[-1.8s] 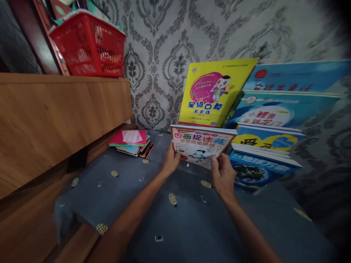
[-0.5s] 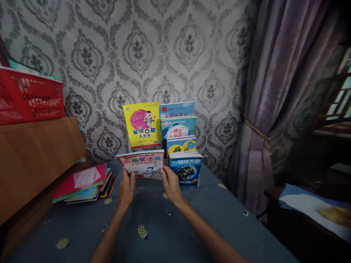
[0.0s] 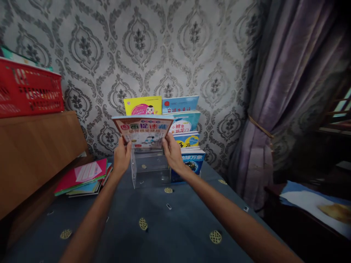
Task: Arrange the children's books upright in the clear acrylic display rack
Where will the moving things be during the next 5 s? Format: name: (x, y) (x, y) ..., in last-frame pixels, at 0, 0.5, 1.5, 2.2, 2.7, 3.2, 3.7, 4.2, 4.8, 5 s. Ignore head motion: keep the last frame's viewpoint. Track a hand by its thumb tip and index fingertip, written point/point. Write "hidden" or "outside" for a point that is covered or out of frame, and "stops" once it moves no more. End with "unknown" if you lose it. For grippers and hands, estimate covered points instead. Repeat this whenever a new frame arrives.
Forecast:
brown-bordered picture puzzle book: (145, 134) (143, 120) (144, 127) (144, 130) (145, 131) (145, 137) stops
left hand: (130, 142)/(129, 141) (129, 127)/(127, 125) (133, 134)/(132, 132) (132, 139)/(131, 138) (133, 139)/(133, 137) (133, 141)/(131, 138) (132, 140)/(130, 135) (133, 140)/(130, 135) stops
right hand: (163, 139)/(159, 137) (161, 124)/(157, 122) (160, 129)/(158, 131) (159, 131)/(156, 128) (160, 133)/(161, 118) (156, 139)/(160, 124) (158, 141)/(157, 128) (155, 149)/(150, 140) stops

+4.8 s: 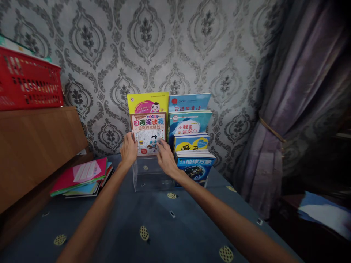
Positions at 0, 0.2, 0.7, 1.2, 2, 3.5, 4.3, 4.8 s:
left hand: (136, 142)/(133, 134) (136, 142)/(132, 133) (137, 141)/(132, 133) (132, 133)/(132, 133) (131, 132)/(131, 134) (130, 136)/(131, 137) (120, 167)/(121, 162) (105, 182)/(99, 173)
right hand: (158, 152)/(154, 141) (158, 152)/(153, 142) (158, 152)/(153, 142) (158, 152)/(153, 142) (158, 153)/(153, 144) (159, 155)/(154, 146) (159, 195)/(150, 187) unknown

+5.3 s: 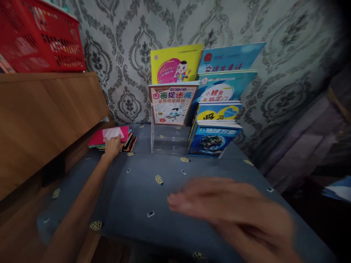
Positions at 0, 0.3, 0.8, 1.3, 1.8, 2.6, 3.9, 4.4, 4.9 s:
pink picture puzzle book: (110, 135) (110, 138) (116, 151) (125, 174) (137, 175) (180, 191) (178, 191) stops
left hand: (123, 143)/(121, 137) (124, 144)/(122, 144) (127, 162)/(127, 161) (131, 182)/(131, 178) (123, 173)/(120, 168) (152, 174)/(155, 172) (148, 172)/(152, 165) (147, 171)/(152, 165) (145, 170)/(150, 164)
right hand: (193, 211)/(167, 208) (166, 182)/(156, 181) (170, 182)/(163, 182) (170, 182)/(163, 181) (173, 181)/(164, 179) (166, 192)/(161, 190) (163, 190)/(160, 174) (187, 184)/(181, 174) (187, 184)/(181, 175)

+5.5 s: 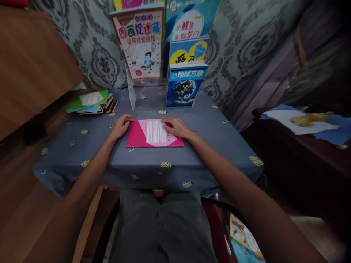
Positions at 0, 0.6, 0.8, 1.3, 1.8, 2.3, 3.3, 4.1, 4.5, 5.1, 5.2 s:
pink picture puzzle book: (155, 133) (154, 133) (155, 133) (155, 133) (156, 133) (156, 133) (156, 131) (157, 131) (157, 131) (157, 119) (155, 118)
left hand: (128, 122)/(132, 118) (128, 122)/(133, 118) (128, 122)/(133, 118) (128, 121)/(133, 118) (129, 122)/(134, 118) (132, 124)/(137, 121) (173, 151)/(183, 146) (161, 140)/(164, 126) (160, 149)/(163, 135) (152, 118)/(150, 126) (150, 112)/(146, 122)
right hand: (163, 126)/(159, 121) (151, 136)/(145, 133) (135, 149)/(128, 146) (131, 140)/(128, 135) (144, 126)/(146, 123) (173, 118)/(169, 119) (176, 117)/(171, 118) (174, 119)/(170, 119) (174, 120)/(170, 119) (180, 107)/(170, 115) (180, 106)/(172, 107)

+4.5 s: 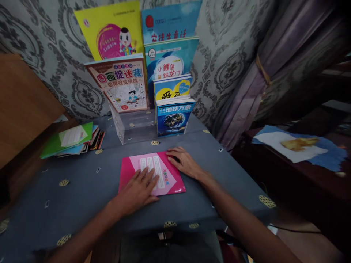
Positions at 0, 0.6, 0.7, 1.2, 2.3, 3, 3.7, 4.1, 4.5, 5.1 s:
pink picture puzzle book: (151, 174) (149, 165) (148, 165) (146, 159) (151, 169) (152, 168) (151, 173) stops
left hand: (158, 200)/(159, 178) (144, 169)/(143, 178) (141, 164)/(137, 175) (133, 155)/(135, 165) unknown
right hand: (168, 157)/(163, 154) (173, 148)/(163, 153) (173, 147)/(164, 144) (162, 159)/(163, 139) (161, 160)/(159, 158) (162, 159)/(159, 154) (161, 161)/(161, 158) (130, 167)/(127, 158) (137, 164)/(135, 154) (155, 150)/(153, 147)

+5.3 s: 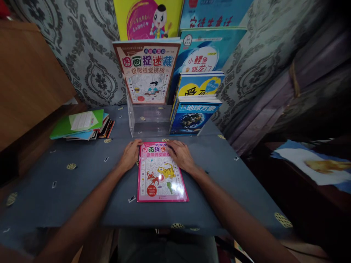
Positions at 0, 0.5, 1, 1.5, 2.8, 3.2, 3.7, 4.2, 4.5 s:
left hand: (137, 148)/(144, 142) (141, 151)/(149, 151) (146, 155)/(153, 154) (148, 157)/(157, 155) (173, 165)/(172, 150) (172, 164)/(173, 153) (174, 173)/(178, 163) (181, 191)/(185, 182) (182, 201)/(186, 189)
right hand: (167, 147)/(164, 145) (169, 146)/(165, 144) (172, 142)/(167, 140) (173, 141)/(168, 140) (171, 146)/(165, 143) (175, 150)/(169, 146) (175, 151)/(170, 146) (173, 153)/(170, 146) (172, 154)/(169, 146)

